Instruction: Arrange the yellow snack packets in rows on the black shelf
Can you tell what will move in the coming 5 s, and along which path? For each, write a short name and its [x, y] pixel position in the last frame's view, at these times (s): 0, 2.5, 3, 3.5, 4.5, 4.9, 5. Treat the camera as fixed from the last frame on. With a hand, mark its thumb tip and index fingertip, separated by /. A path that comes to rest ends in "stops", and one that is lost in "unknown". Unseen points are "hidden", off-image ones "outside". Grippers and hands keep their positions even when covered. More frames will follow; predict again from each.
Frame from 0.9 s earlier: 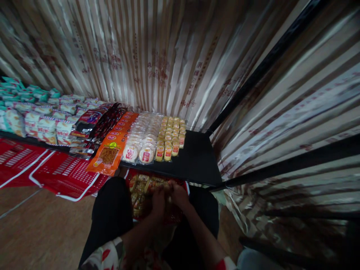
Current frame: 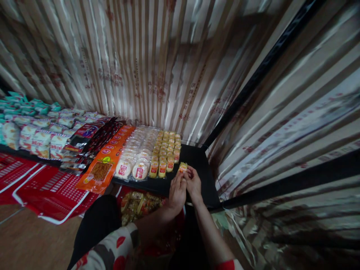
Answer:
yellow snack packet: [183, 167] [175, 160] stops
yellow snack packet: hidden hidden hidden [162, 209] [162, 203] [168, 198] [172, 192]

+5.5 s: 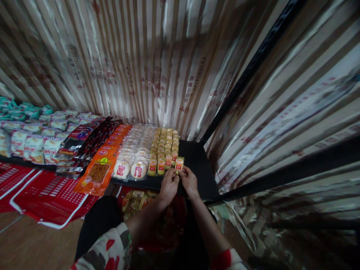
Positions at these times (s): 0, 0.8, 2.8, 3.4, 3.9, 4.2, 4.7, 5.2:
yellow snack packet: hidden hidden [155, 207] [159, 205] [176, 173] [171, 167] [171, 166] [173, 168]
left hand: [177, 177]/[179, 170] [174, 175]/[176, 166] [150, 211]/[154, 203] [155, 210]/[161, 208] [167, 189]/[173, 180] [167, 188]/[171, 172] [166, 187]/[170, 171] [167, 184]/[168, 170]
right hand: [180, 170]/[180, 167] [177, 166]/[177, 163] [160, 209]/[162, 198] [158, 215]/[155, 204] [176, 177]/[177, 174] [171, 170]/[172, 168] [171, 172]/[173, 169] [175, 173]/[178, 169]

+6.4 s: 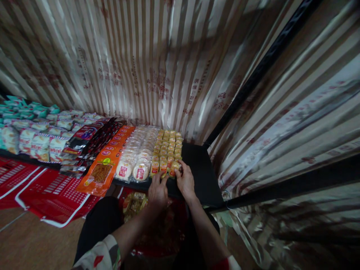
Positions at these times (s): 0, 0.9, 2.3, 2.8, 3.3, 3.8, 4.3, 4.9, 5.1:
yellow snack packet: hidden hidden hidden hidden [155, 207] [164, 202] [180, 182] [178, 170] [178, 171]
left hand: [163, 186]/[169, 177] [162, 183]/[167, 173] [140, 219]/[145, 212] unknown
right hand: [177, 170]/[177, 161] [174, 171]/[173, 170] [156, 212]/[153, 209] [155, 213]/[151, 212] [161, 210]/[159, 211] [168, 205]/[169, 199] [182, 184]/[182, 180] [181, 172]/[181, 169] [181, 172]/[181, 168]

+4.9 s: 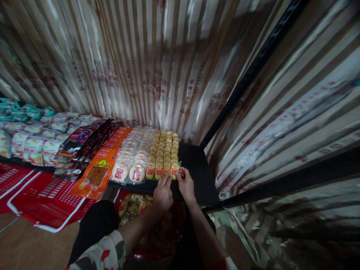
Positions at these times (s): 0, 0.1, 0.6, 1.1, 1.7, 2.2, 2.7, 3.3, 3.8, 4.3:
yellow snack packet: hidden hidden hidden hidden [146, 213] [156, 209] [164, 204] [171, 205] [182, 193] [195, 155]
left hand: [168, 191]/[172, 177] [167, 191]/[172, 177] [158, 202]/[165, 200] [138, 229]/[139, 228] [147, 217]/[148, 218] [151, 214]/[155, 212] [154, 214]/[163, 203] [166, 206]/[164, 198] [171, 202]/[172, 193] [191, 172]/[196, 163]
right hand: [177, 172]/[178, 169] [177, 172]/[177, 169] [182, 177]/[184, 172] [143, 228]/[138, 223] [149, 219]/[147, 209] [160, 207]/[162, 204] [174, 201]/[171, 197] [179, 202]/[179, 191] [183, 198]/[183, 191] [193, 162]/[194, 158]

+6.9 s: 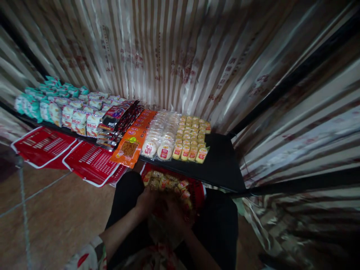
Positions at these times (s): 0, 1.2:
right hand: [163, 205]/[158, 198] [200, 190]/[196, 186]

